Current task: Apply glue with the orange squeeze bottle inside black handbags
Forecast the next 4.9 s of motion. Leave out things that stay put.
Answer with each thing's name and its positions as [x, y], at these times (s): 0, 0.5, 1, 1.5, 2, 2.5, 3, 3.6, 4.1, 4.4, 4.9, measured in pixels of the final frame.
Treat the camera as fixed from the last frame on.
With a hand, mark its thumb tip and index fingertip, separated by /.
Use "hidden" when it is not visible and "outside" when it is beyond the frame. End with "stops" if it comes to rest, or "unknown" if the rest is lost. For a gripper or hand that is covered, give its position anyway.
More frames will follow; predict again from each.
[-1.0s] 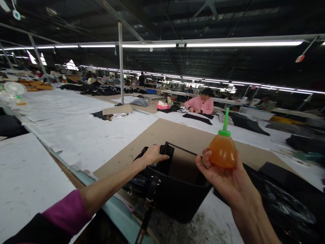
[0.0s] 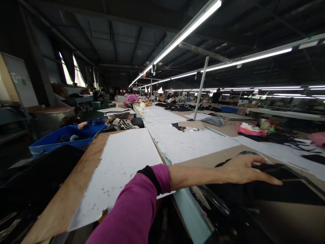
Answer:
black handbag with gold clasp: [259, 200] [258, 215] [255, 224] [257, 229] [257, 231] [258, 232] [259, 232] [262, 233] [263, 235] [260, 233] [260, 232]
left hand: [286, 187]/[276, 175] [296, 198]/[299, 197] [306, 219]/[309, 220] [312, 228]/[318, 231] [318, 234]/[319, 233] [323, 240]/[323, 238] outside/[324, 240] outside outside outside outside

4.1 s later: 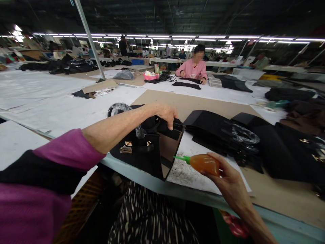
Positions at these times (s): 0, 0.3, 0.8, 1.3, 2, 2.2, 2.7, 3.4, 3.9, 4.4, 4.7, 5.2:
orange squeeze bottle with green nozzle: [204, 164] [200, 167] [197, 170] [196, 158] [188, 149] [189, 151] [190, 156] [190, 161] [189, 168] [188, 177] [189, 184] [189, 187]
black handbag with gold clasp: [150, 146] [149, 146] [145, 148] [135, 145] [134, 151] [133, 152] [131, 158] [129, 162] [126, 164] stops
left hand: [170, 129]/[172, 129] [170, 131]/[172, 129] [167, 136]/[170, 135] [159, 130]/[158, 129] [157, 143]/[159, 138] [155, 145]/[158, 140] [152, 151]/[155, 147] [151, 158]/[154, 153] [151, 159]/[154, 155] stops
right hand: [203, 169]/[206, 156] [198, 172]/[203, 159] [198, 174]/[201, 161] [199, 157]/[199, 152] [189, 150]/[192, 142] [189, 151]/[192, 144] [192, 154]/[192, 150] [192, 159]/[191, 156] [190, 166]/[188, 162] [190, 176]/[185, 169] [191, 183]/[186, 172] [192, 185]/[187, 176]

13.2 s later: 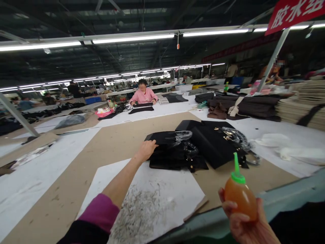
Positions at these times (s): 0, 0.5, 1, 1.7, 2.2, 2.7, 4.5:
orange squeeze bottle with green nozzle: [240, 198] hidden hidden [116, 163] [122, 146] [119, 147] [122, 160]
black handbag with plastic-wrapped handles: [165, 140] [139, 146] [128, 161] [127, 182] [118, 186] [115, 189] [122, 189]
left hand: [157, 145]/[154, 144] [120, 134]/[122, 140] [89, 160]/[90, 172] [73, 190]/[67, 177] [83, 193]/[81, 198] unknown

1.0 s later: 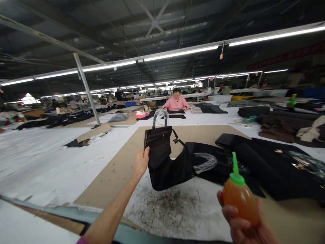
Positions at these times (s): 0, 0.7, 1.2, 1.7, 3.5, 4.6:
orange squeeze bottle with green nozzle: hidden [181, 152] [183, 141] [181, 141] [184, 152] [194, 185]
black handbag with plastic-wrapped handles: [167, 159] [166, 177] [159, 177] [156, 179] [161, 182] [142, 210]
left hand: [149, 147]/[148, 157] [143, 165]/[135, 155] [153, 168]/[149, 172] unknown

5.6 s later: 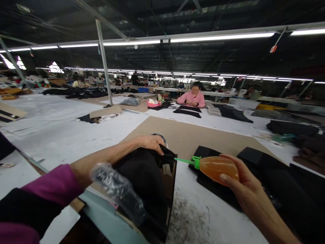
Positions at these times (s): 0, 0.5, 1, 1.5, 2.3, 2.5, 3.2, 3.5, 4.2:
orange squeeze bottle with green nozzle: [217, 169] [215, 165] [218, 168] [218, 168] [215, 184] [218, 188] [214, 192] [211, 200] [202, 213]
black handbag with plastic-wrapped handles: [145, 190] [148, 185] [148, 188] [147, 190] [146, 191] [146, 193] [146, 196] [143, 203] [134, 227]
left hand: [162, 157]/[164, 158] [165, 155]/[168, 156] [165, 156]/[168, 157] [165, 157]/[167, 158] [166, 160]/[168, 160] [166, 160]/[168, 160] [166, 161]/[166, 162] [165, 164]/[165, 165] [160, 177]/[162, 177]
right hand: [219, 172]/[222, 156] [215, 170]/[219, 154] [218, 175]/[223, 158] [219, 174]/[223, 158] [216, 191]/[218, 173] [218, 193]/[221, 175] [214, 199]/[216, 180] [211, 206]/[213, 187] [201, 219]/[202, 201]

